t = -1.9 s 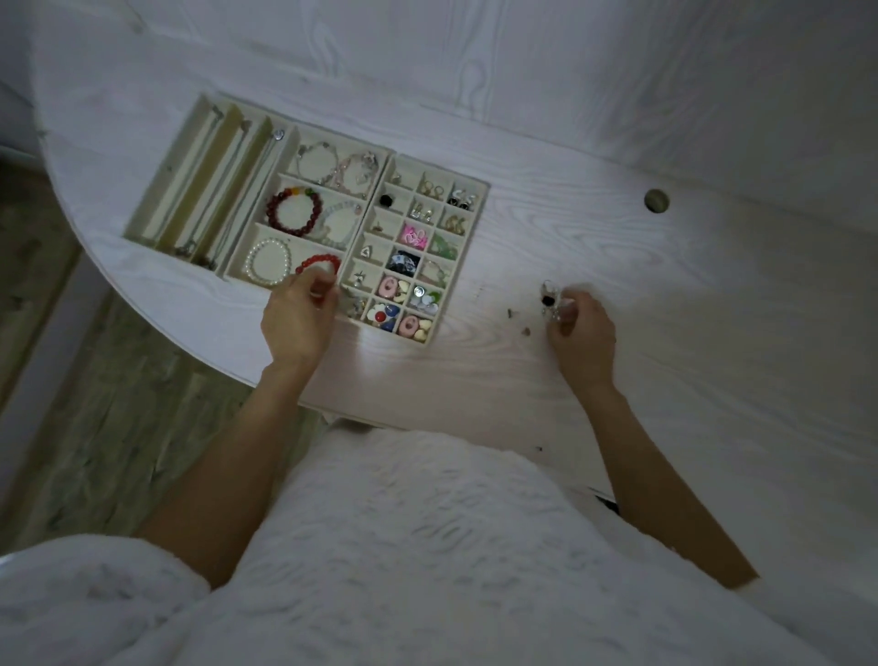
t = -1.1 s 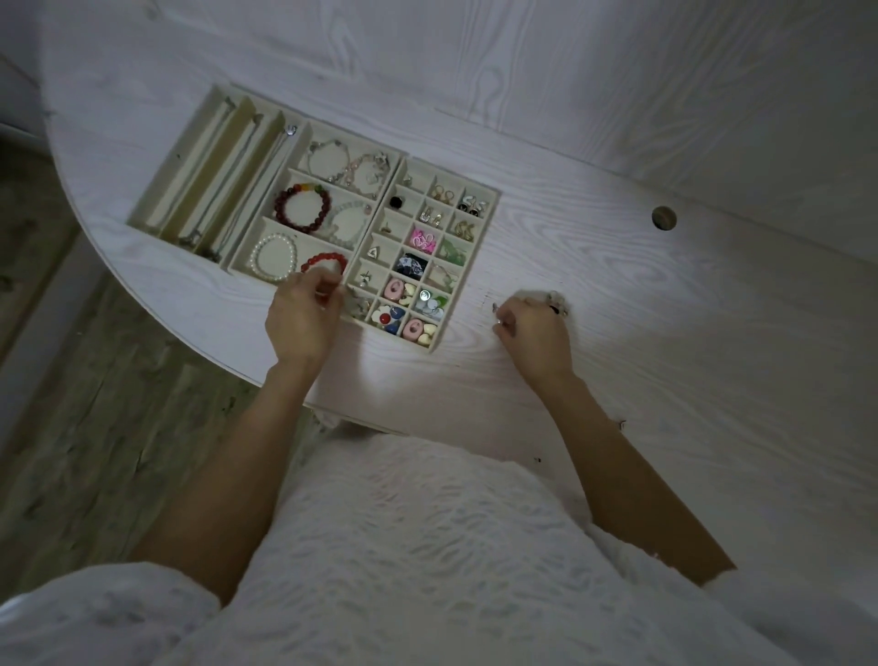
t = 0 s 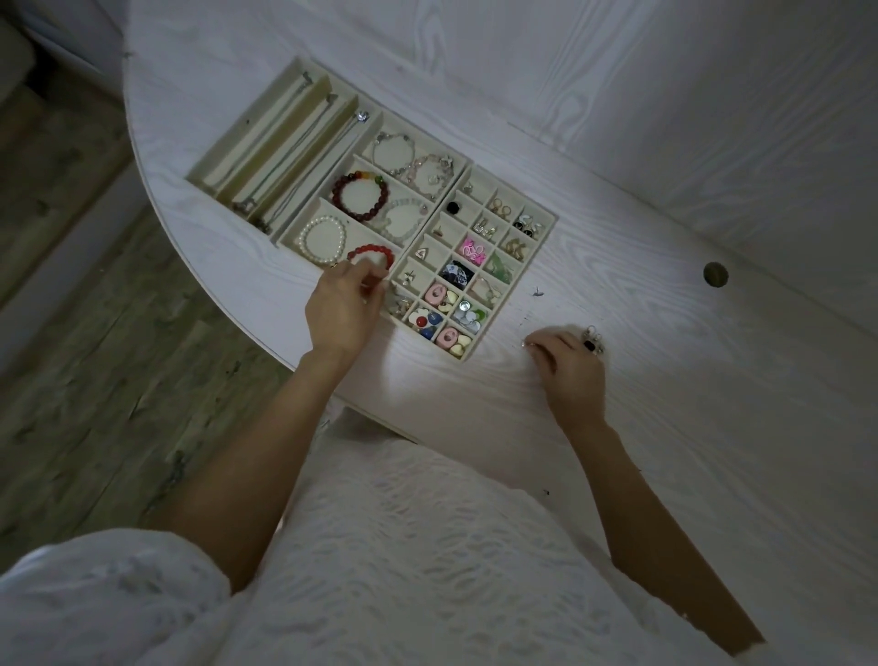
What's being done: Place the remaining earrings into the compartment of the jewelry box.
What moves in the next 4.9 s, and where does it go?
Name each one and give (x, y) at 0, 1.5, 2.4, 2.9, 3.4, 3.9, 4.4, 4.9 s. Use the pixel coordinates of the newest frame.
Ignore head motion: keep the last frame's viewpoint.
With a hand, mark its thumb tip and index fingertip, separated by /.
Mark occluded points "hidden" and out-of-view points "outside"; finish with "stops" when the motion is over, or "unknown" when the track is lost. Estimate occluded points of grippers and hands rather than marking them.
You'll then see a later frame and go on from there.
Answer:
silver pearl earring: (524, 343) (411, 282) stops
round black earring: (590, 345) (590, 345) hidden hidden (594, 341) (500, 225) (464, 216) (461, 221)
left hand: (382, 282)/(380, 276) (377, 284)/(378, 275) (425, 303)/(422, 287) (472, 338)/(487, 313) (471, 335)/(489, 316) (396, 248)/(387, 234) (407, 257)/(403, 245) (406, 255)/(402, 245)
right hand: (534, 345)/(528, 342) (423, 279)/(424, 280) (543, 323)/(536, 308) (575, 361)/(574, 353) (603, 343)/(589, 327) (500, 229)/(487, 213) (461, 210)/(463, 203) (470, 204)/(470, 204)

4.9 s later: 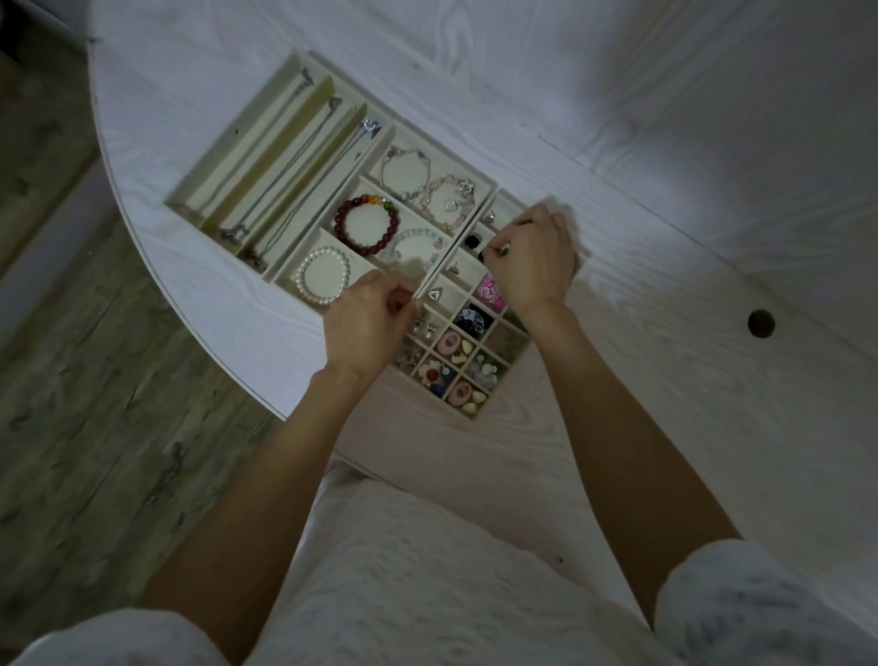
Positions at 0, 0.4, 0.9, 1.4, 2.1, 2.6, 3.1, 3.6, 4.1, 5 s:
small gold earring: (562, 340) (562, 340) (562, 340) (560, 337) (557, 331) (467, 267) (462, 270) (464, 273) stops
thin silver chain bracelet: (609, 412) (609, 412) (609, 412) hidden hidden hidden hidden hidden (596, 398) (638, 418)
right hand: (493, 239)/(493, 237) (492, 234)/(493, 235) (627, 413)/(642, 392) (566, 342)/(566, 332) (561, 338)/(556, 330) (467, 265)/(468, 261) (465, 262)/(466, 263) (474, 263)/(471, 258) (591, 405)/(604, 392) (701, 360)/(677, 385)

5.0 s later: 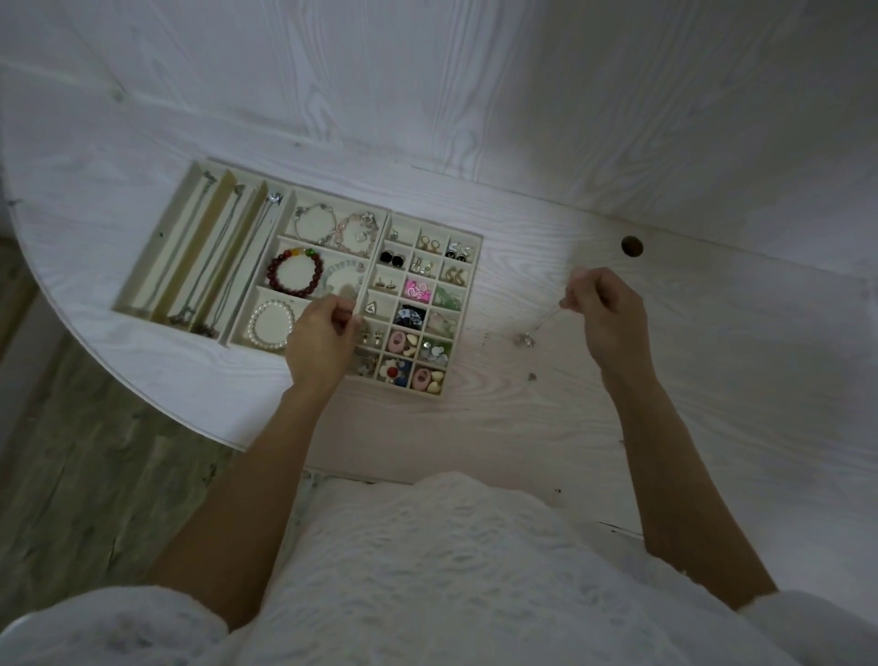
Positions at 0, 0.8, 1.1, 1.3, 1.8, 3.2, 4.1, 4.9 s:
thin silver chain bracelet: (545, 323) (527, 354) (469, 350) (396, 323) (191, 254) (191, 244) (184, 242) (179, 248)
left hand: (356, 315)/(349, 312) (483, 327)/(490, 341) (420, 375)/(419, 377) (341, 366)/(348, 368) (140, 310)/(139, 306) (166, 317)/(151, 309) (151, 291)/(150, 298) (409, 346)/(405, 323)
right hand: (574, 268)/(565, 292) (616, 265)/(605, 257) (517, 301)/(509, 295) (457, 274)/(450, 266) (257, 203)/(246, 203) (215, 182)/(212, 179) (218, 166)/(215, 172) (514, 323)/(506, 318)

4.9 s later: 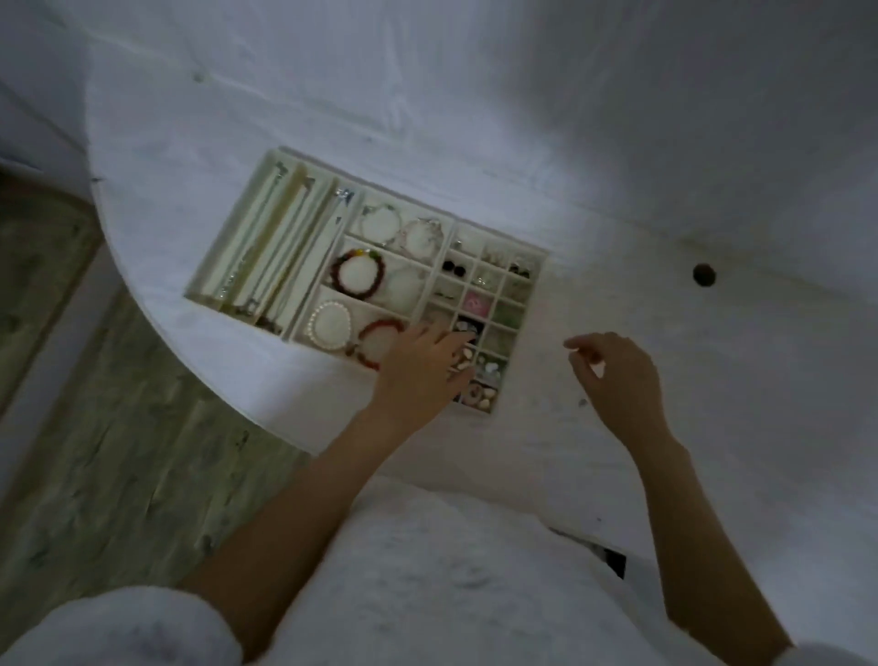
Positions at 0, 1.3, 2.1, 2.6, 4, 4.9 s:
small silver stud earring: (582, 401) (571, 385) (488, 240) (472, 239) (469, 245) (469, 245)
triangular silver earring: (674, 482) (674, 482) (674, 482) (674, 482) hidden (600, 410)
left hand: (468, 366)/(465, 341) (500, 393)/(508, 360) (416, 327)/(409, 313) (414, 329)/(411, 316) (481, 354)/(469, 334) (498, 384)/(504, 358)
right hand: (576, 352)/(568, 346) (581, 382)/(575, 386) (492, 248)/(486, 240) (480, 232)/(474, 231) (559, 285)/(552, 283) (606, 416)/(607, 414)

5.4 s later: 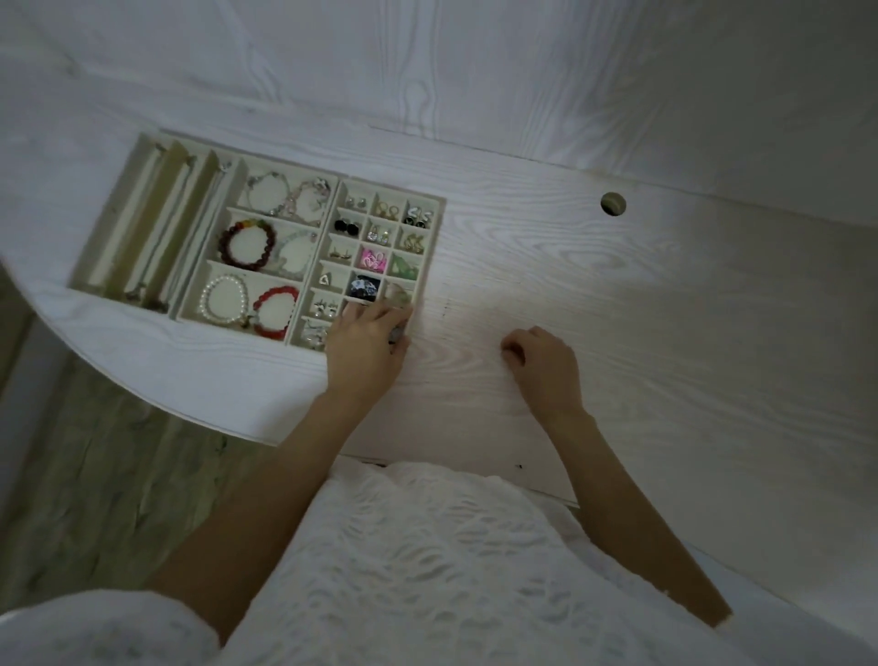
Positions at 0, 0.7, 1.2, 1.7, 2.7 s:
triangular silver earring: (438, 320) (327, 270) (328, 274) (332, 279) (333, 281)
left hand: (400, 344)/(404, 315) (294, 329)/(285, 315) stops
right hand: (508, 346)/(505, 346) (337, 272)/(336, 270) (337, 274)/(338, 270) (338, 267)/(345, 272) (342, 263)/(344, 263)

